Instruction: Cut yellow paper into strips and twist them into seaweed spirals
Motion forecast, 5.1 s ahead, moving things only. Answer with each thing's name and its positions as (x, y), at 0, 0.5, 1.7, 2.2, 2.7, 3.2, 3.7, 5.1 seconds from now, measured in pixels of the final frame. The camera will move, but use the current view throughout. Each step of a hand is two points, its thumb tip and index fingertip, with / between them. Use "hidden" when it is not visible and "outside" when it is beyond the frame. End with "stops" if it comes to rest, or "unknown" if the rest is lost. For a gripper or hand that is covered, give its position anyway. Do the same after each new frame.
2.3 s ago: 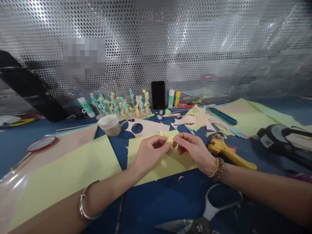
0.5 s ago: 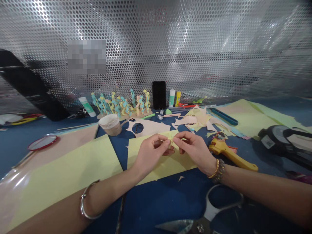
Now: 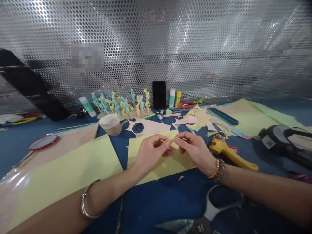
left hand: (173, 140)/(172, 143) (173, 142)/(171, 144) (171, 140)/(170, 145) (169, 137)/(170, 141) (172, 143)/(172, 136) (172, 142)/(171, 137) (172, 143)/(170, 139) (168, 138)/(169, 140)

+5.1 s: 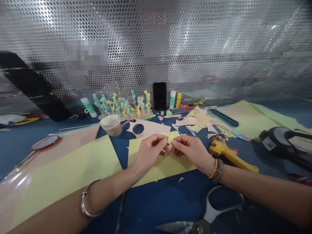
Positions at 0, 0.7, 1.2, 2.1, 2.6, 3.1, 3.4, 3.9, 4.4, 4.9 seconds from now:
right hand: (171, 142)/(171, 145) (173, 141)/(173, 143) (173, 140)/(175, 143) (174, 139)/(174, 142) (173, 139)/(174, 145) (174, 139)/(174, 145) (175, 137)/(177, 146) (174, 138)/(174, 141) (174, 138)/(174, 145) (173, 140)/(175, 147)

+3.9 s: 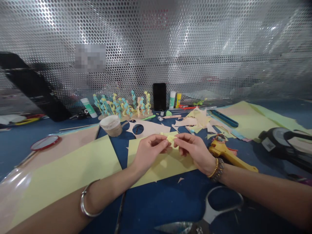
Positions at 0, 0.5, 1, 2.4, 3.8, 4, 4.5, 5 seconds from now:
right hand: (174, 139)/(174, 141) (174, 138)/(174, 145) (172, 140)/(174, 147) (174, 138)/(176, 149) (173, 140)/(176, 147) stops

